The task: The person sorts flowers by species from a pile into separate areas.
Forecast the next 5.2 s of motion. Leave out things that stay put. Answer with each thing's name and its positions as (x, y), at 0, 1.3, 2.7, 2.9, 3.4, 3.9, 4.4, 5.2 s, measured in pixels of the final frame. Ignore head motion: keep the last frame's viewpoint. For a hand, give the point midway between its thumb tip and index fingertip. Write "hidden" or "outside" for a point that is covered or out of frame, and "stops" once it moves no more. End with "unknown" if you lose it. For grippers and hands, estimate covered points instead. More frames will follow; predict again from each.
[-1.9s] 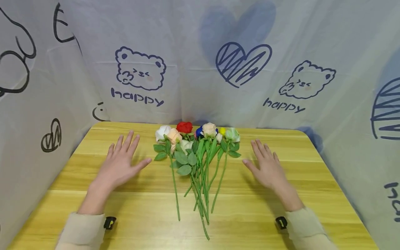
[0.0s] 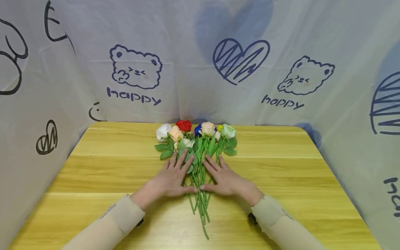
bunch of mixed artificial flowers: (196, 155) hidden (119, 151) stops
pale green rose: (221, 152) hidden (144, 140) (144, 139) (153, 146) stops
peach peony: (204, 153) hidden (130, 145) (131, 144) (138, 146) stops
yellow tulip: (217, 149) hidden hidden hidden hidden (150, 146) stops

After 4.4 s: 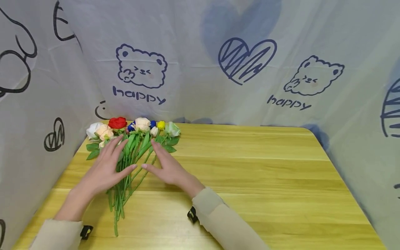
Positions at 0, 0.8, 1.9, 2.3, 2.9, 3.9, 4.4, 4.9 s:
pale green rose: (162, 145) (162, 145) (164, 153) (165, 149) (162, 142) (181, 135) (201, 137) (231, 142)
left hand: (135, 150) (153, 151) (158, 159) (159, 155) (160, 146) (179, 138) (194, 139) (179, 142)
right hand: (149, 149) (165, 156) (155, 172) (152, 173) (154, 166) (178, 160) (198, 162) (227, 168)

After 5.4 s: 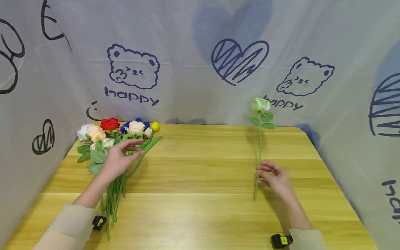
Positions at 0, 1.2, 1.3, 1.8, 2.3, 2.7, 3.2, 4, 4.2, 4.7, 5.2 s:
pale green rose: (261, 142) (295, 156) stops
peach peony: (132, 138) (132, 138) (132, 138) (132, 138) (127, 158) (130, 155) (130, 150) (156, 138) (166, 139) (188, 145) (198, 152)
left hand: (146, 145) (133, 160) (133, 161) (133, 161) (132, 159) (133, 156) (137, 148) (156, 134) (165, 135) (186, 140) (195, 143)
right hand: (255, 164) (296, 174) (296, 174) (297, 174) (297, 173) (297, 170) (288, 160) (242, 149) (231, 151) (207, 161) (200, 167)

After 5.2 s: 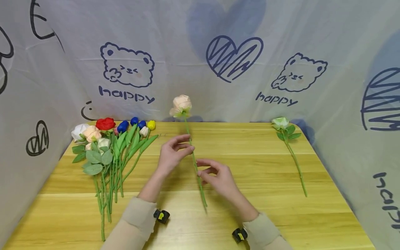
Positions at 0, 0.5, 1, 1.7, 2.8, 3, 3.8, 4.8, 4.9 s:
peach peony: (193, 151) (195, 154) (196, 154) (216, 149) (274, 150) (281, 152) (284, 155) stops
left hand: (191, 141) (194, 143) (194, 144) (183, 141) (144, 148) (140, 150) (139, 161) stops
right hand: (197, 165) (197, 167) (198, 168) (216, 162) (269, 160) (275, 161) (283, 166) stops

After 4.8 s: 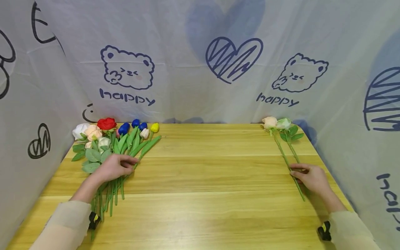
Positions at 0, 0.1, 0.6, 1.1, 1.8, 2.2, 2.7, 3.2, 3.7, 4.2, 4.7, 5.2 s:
yellow tulip: (144, 152) (144, 152) (145, 152) (147, 142) (171, 136) (188, 132) (197, 130) (197, 130) (202, 130) (215, 136) (216, 150) (217, 150)
left hand: (139, 164) (139, 164) (139, 162) (145, 154) (171, 147) (187, 144) (197, 142) (199, 143) (195, 143) (174, 146) (146, 148) (131, 153)
right hand: (283, 167) (284, 167) (283, 166) (278, 156) (234, 152) (210, 160) (200, 162) (200, 161) (205, 160) (216, 162) (219, 166) (219, 168)

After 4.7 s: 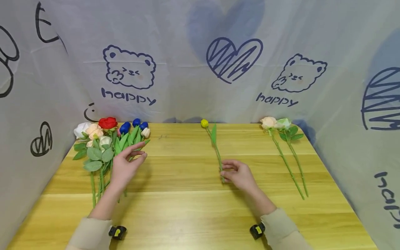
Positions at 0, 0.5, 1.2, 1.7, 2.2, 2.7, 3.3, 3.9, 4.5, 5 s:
blue tulip: (123, 145) (123, 145) (123, 145) (121, 153) (122, 153) (123, 151) (122, 150) (141, 139) (177, 134) (195, 137)
left hand: (147, 147) (133, 152) (127, 164) (132, 166) (134, 165) (130, 161) (129, 156) (148, 148) (182, 144) (197, 148)
right hand: (219, 165) (220, 167) (220, 169) (220, 170) (220, 171) (220, 171) (224, 161) (217, 156) (198, 165) (198, 167)

